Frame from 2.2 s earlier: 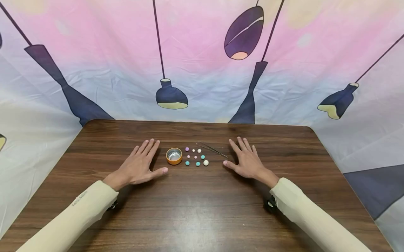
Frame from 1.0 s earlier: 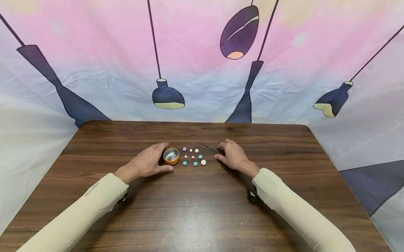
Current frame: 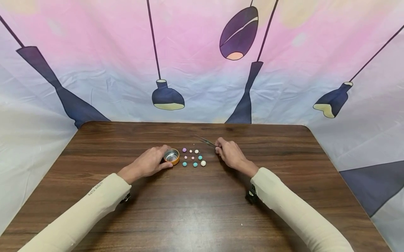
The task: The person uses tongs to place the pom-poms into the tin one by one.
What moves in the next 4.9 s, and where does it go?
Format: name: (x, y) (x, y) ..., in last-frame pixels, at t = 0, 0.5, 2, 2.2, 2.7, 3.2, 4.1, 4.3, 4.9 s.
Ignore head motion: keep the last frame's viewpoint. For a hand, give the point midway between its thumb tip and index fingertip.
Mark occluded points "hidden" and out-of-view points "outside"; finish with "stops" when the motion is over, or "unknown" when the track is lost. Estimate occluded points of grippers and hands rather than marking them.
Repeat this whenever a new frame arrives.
metal tongs: (210, 143) (209, 140) (199, 148) (198, 146) (191, 151) (205, 149) (198, 146) (192, 149) (209, 148)
small cream pom-pom: (191, 151) (191, 151) (191, 151) (191, 151) (191, 151) (191, 151) (182, 148) (176, 152) hidden
right hand: (211, 148) (208, 145) (195, 148) (194, 146) (190, 150) (203, 148) (195, 148) (190, 149) (205, 148)

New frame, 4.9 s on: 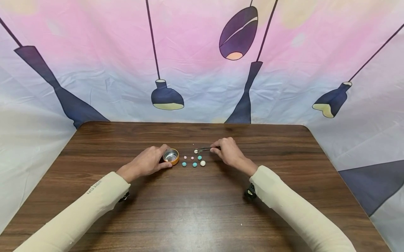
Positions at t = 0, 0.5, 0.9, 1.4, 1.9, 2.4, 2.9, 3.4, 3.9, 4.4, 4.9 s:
metal tongs: (208, 148) (206, 147) (191, 150) (200, 153) (195, 148) (193, 150) (206, 152) (205, 153) (190, 151) (197, 159) (197, 154)
white pom-pom: (196, 151) (191, 149) (175, 153) hidden hidden hidden hidden hidden hidden hidden hidden
small pale pink pom-pom: (185, 157) (185, 157) (185, 157) (185, 157) (180, 151) hidden hidden hidden hidden hidden hidden
small pink pom-pom: (192, 157) (192, 157) (192, 157) (192, 157) (192, 157) (192, 157) (192, 157) (192, 157) (175, 154) hidden hidden
right hand: (205, 148) (202, 147) (188, 149) (196, 153) (192, 150) (191, 150) (202, 153) (201, 153) (187, 151) (193, 158) (192, 154)

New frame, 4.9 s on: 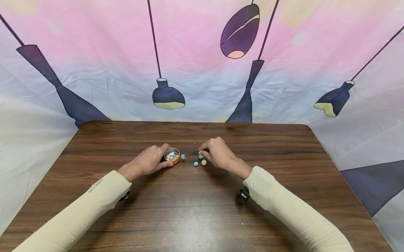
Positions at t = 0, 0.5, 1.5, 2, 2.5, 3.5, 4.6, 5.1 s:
metal tongs: (198, 153) (192, 151) (208, 158) (193, 148) (205, 149) (210, 149) (205, 149) (192, 151)
teal pom-pom: (183, 157) (174, 152) hidden hidden hidden hidden hidden hidden
teal pom-pom: (196, 164) (196, 164) (195, 164) (177, 151) hidden hidden hidden hidden
teal pom-pom: (201, 157) (201, 157) (201, 157) (201, 157) (201, 157) (201, 157) (190, 151) (177, 153)
right hand: (193, 153) (190, 151) (204, 157) (190, 149) (200, 149) (204, 151) (201, 150) (189, 152)

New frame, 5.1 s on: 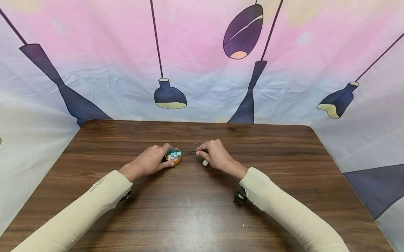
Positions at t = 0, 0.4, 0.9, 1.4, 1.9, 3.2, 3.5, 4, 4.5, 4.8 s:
metal tongs: (194, 152) (203, 153) (219, 157) (218, 157) (208, 151) (201, 145) (204, 148) (206, 145) (212, 142) (213, 143)
large cream pom-pom: (205, 163) (205, 163) (205, 163) (204, 162) (192, 154) (187, 143) (197, 141) (197, 141) (200, 141) (201, 141)
right hand: (190, 152) (197, 154) (216, 157) (216, 158) (206, 152) (196, 146) (199, 148) (199, 146) (209, 143) (210, 144)

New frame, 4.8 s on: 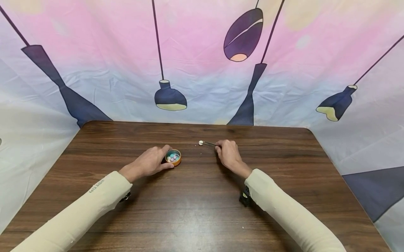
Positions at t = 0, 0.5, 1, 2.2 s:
metal tongs: (213, 145) (207, 146) (193, 154) (200, 152)
large cream pom-pom: (201, 143) (193, 145) (177, 154) (177, 155)
right hand: (210, 145) (204, 147) (190, 155) (196, 154)

